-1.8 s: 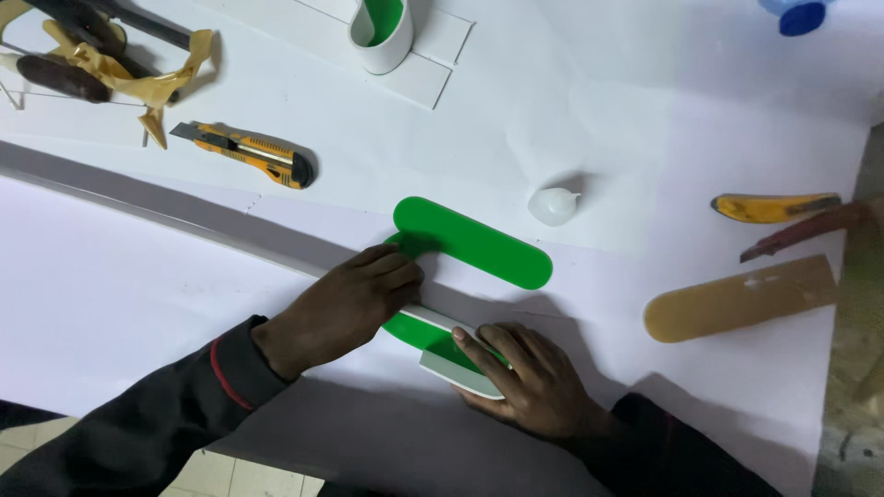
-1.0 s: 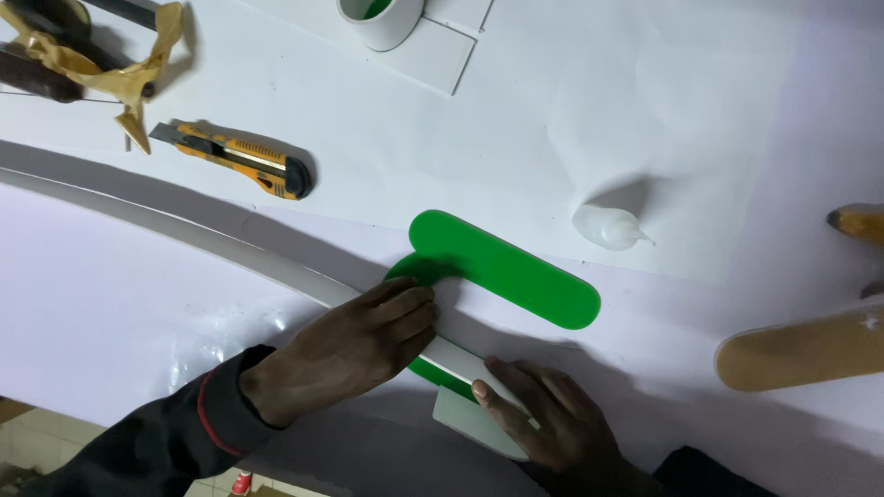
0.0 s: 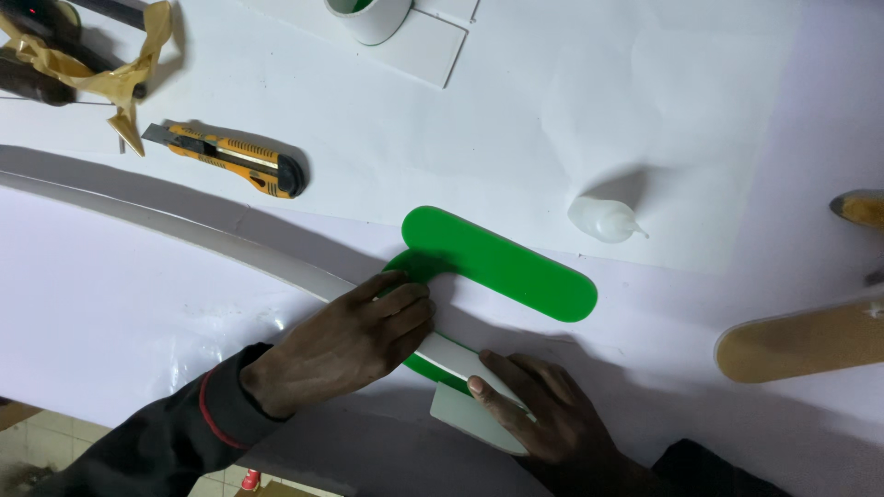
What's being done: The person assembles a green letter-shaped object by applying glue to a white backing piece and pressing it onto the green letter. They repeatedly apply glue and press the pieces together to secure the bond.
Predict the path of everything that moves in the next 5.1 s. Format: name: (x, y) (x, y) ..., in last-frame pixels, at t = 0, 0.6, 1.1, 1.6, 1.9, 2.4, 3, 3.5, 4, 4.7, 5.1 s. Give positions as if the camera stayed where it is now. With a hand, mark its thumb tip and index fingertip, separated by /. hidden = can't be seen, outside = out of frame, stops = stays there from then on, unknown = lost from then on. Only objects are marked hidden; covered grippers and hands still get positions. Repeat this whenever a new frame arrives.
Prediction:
green acrylic letter: (459, 286) (463, 297) (469, 303) (459, 300) (457, 292) (462, 276) (458, 285) (456, 287) (457, 282) (462, 270) (417, 263)
long white strip: (283, 266) (265, 271) (205, 255) (112, 246) (108, 223) (134, 205) (127, 206) (95, 209) (95, 203) (141, 177) (101, 182)
translucent glue bottle: (604, 218) (604, 218) (611, 210) (521, 438) (479, 392) (461, 400) (486, 440) (588, 467) (608, 287) hidden hidden
left hand: (411, 328)/(423, 322) (420, 324)/(422, 321) (422, 324)/(431, 307) (416, 318)/(426, 306) (420, 308)/(429, 295) (427, 291)/(439, 280) (421, 299)/(434, 284) (421, 300)/(433, 287) (425, 302)/(440, 286) (432, 289)/(444, 275) (393, 279)/(404, 262)
right hand: (497, 402)/(474, 381) (514, 411)/(478, 384) (586, 242)/(632, 225) (483, 457)/(520, 451) (448, 408)/(472, 398) (425, 409)/(439, 404) (451, 443)/(458, 443) (555, 486)/(596, 467) (575, 292)/(639, 294) (414, 383)/(425, 376) (356, 380)/(360, 372)

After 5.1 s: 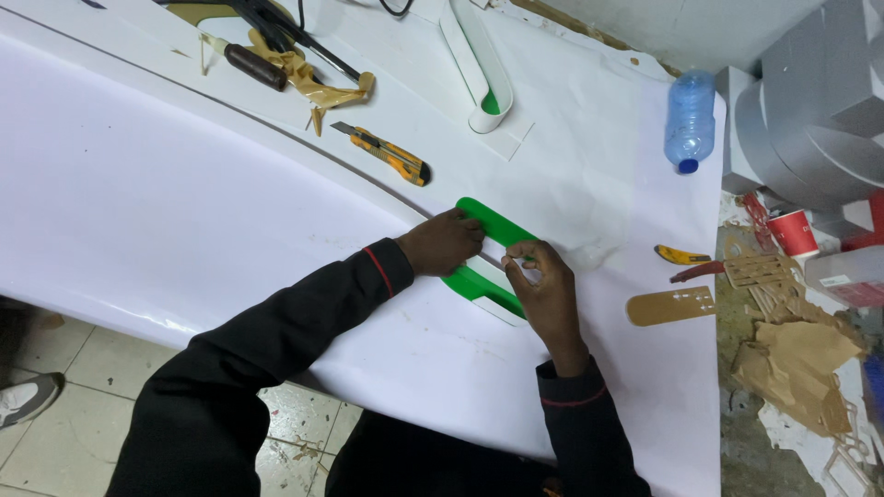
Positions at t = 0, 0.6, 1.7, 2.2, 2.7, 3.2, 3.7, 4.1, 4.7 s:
green acrylic letter: (482, 250) (426, 228) (393, 223) (394, 225) (393, 225) (394, 233) (384, 258) (400, 231) (398, 228)
long white strip: (290, 145) (246, 133) (232, 131) (235, 131) (219, 129) (213, 121) (188, 109) (214, 122) (210, 117)
brown spray bottle: (251, 65) (251, 65) (251, 65) (251, 65) (251, 65) (251, 65) (238, 63) (353, 142) hidden
left hand: (461, 260)/(471, 249) (401, 241)/(413, 232) (368, 237)/(379, 232) (370, 237)/(382, 229) (370, 236)/(381, 231) (371, 236)/(381, 231) (362, 235)/(380, 231) (366, 234)/(380, 230) (370, 235)/(382, 233)
right hand: (505, 260)/(510, 254) (456, 233)/(459, 224) (399, 265)/(405, 237) (418, 264)/(412, 261) (406, 248)/(404, 251) (309, 137)/(313, 139) (249, 83)/(256, 67) (350, 166)/(369, 147) (444, 213)/(459, 210)

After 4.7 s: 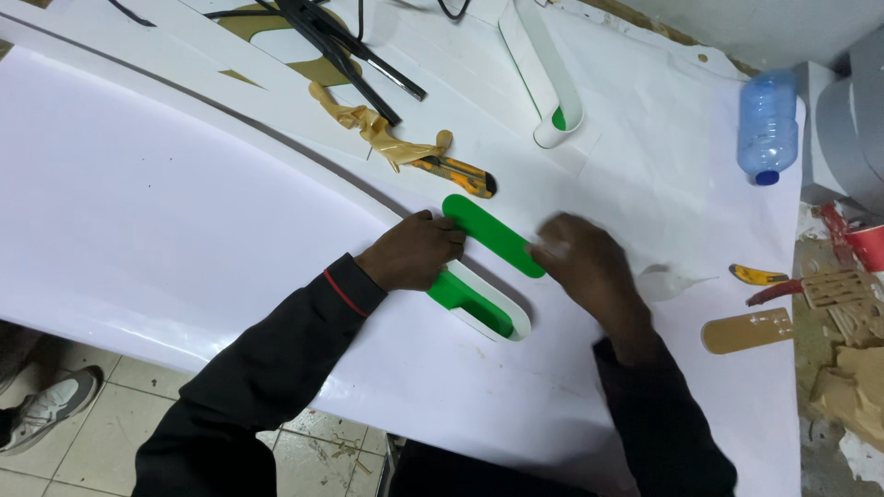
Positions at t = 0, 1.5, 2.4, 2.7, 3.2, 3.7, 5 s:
green acrylic letter: (468, 255) (470, 255) (472, 257) (472, 263) (476, 256) (507, 269) (601, 333)
long white strip: (276, 145) (284, 162) (272, 154) (278, 159) (303, 173) (329, 198) (414, 255)
brown spray bottle: hidden hidden hidden (640, 306) (640, 306) (640, 306) (665, 371)
yellow and black utility knife: (453, 174) (453, 174) (462, 181) (524, 214) (588, 238) (611, 234) (611, 234)
tan letter b cutout: (293, 41) (391, 122) (437, 135) (505, 166) (612, 183) (625, 196) (625, 196)
crumpled tan backing paper: (383, 137) (426, 181) (446, 196) (509, 221) (595, 219) (698, 139) (694, 203)
black hair straightener: (345, 51) (429, 96) (482, 91) stops
left hand: (440, 263)/(451, 260) (438, 265)/(441, 259) (438, 269)/(448, 255) (440, 268)/(448, 254) (442, 268)/(450, 257) (477, 287)/(483, 275) (567, 350)/(575, 343)
right hand: (526, 245)/(538, 239) (459, 147)/(440, 144) (476, 176)/(467, 154) (546, 218)/(528, 181) (622, 194)/(621, 187) (650, 198)/(682, 148) (684, 394)/(649, 361)

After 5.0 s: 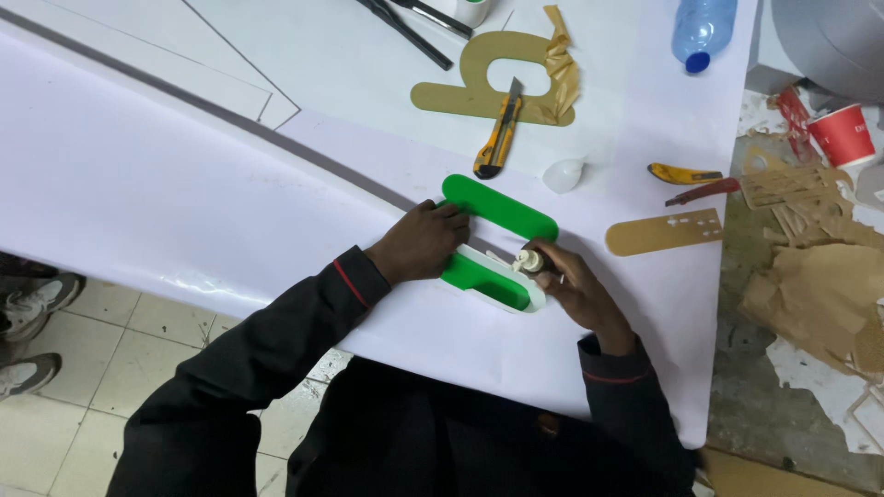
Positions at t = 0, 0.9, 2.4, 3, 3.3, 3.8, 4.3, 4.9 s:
long white strip: (262, 149) (243, 135) (342, 160) (362, 177) (362, 176) (357, 180) (359, 180) (370, 179)
brown spray bottle: (536, 261) (528, 257) (598, 248) stops
left hand: (448, 249)/(457, 243) (447, 245)/(459, 238) (456, 237)/(453, 241) (455, 230)/(451, 242) (461, 231)/(451, 244) (456, 226)/(451, 238) (456, 238)/(452, 240) (459, 230)/(457, 239)
right hand: (536, 275)/(522, 253) (490, 257)/(526, 268) (518, 244)/(498, 254) (508, 256)/(501, 260) (481, 261)/(476, 258) (461, 284)/(467, 269) (459, 281)/(465, 269) (479, 257)/(482, 264)

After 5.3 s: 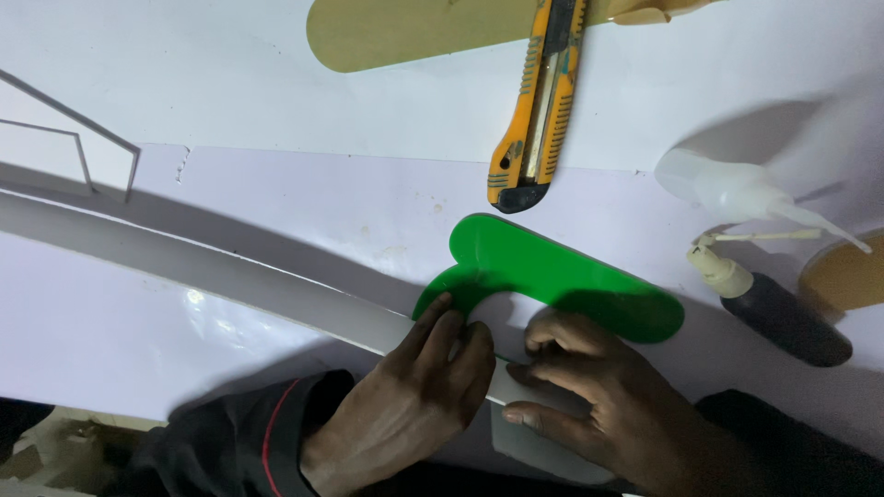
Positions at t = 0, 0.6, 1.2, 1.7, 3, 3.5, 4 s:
green acrylic letter: (518, 306) (519, 307) (519, 308) (520, 325) (521, 291) stops
long white strip: (276, 290) (276, 279) (271, 281) (256, 294) (87, 211) (85, 207) (64, 212)
translucent glue bottle: (721, 186) (721, 186) (721, 186) (721, 186) (545, 496) outside outside
left hand: (470, 364)/(475, 344) (471, 362)/(469, 358) (471, 358)/(473, 353) (466, 361)/(466, 352) (457, 287)/(488, 289) (457, 289)/(492, 289) (456, 295)/(489, 296)
right hand: (506, 417)/(525, 392) (504, 419)/(519, 390) (504, 419)/(514, 384) (576, 384)/(578, 356) (529, 459)/(562, 462) (497, 455)/(530, 457) (495, 457)/(520, 460)

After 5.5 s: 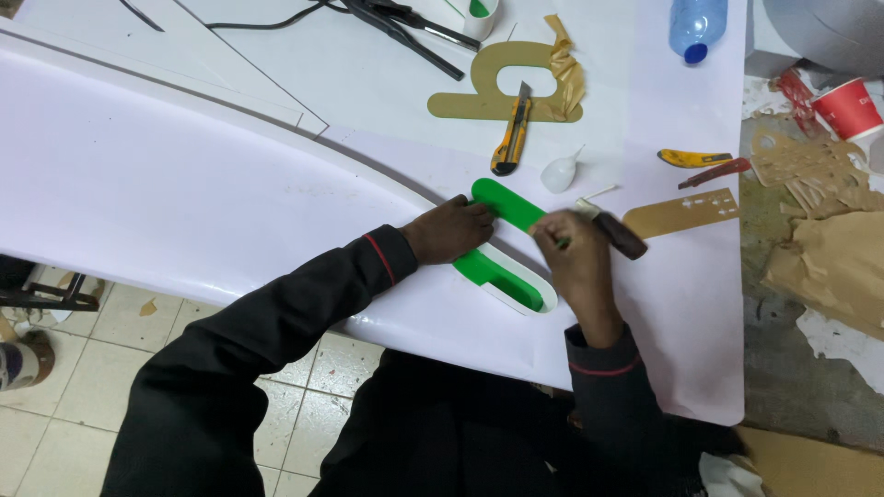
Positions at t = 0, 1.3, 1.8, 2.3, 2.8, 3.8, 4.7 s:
green acrylic letter: (500, 235) (502, 236) (503, 219) (502, 215) (504, 215) (499, 217) (496, 216)
long white strip: (283, 138) (283, 137) (261, 167) (260, 169) (264, 170) (239, 168) (236, 168)
left hand: (460, 240)/(480, 233) (464, 244)/(480, 236) (474, 244)/(486, 230) (481, 245)/(489, 228) (477, 242)/(487, 229) (471, 236)/(485, 226) (448, 235)/(480, 224)
right hand: (528, 233)/(535, 227) (475, 290)/(498, 244) (497, 281)/(503, 231) (500, 258)/(503, 225) (511, 238)/(495, 237) (505, 239)/(494, 231) (504, 242)/(496, 231)

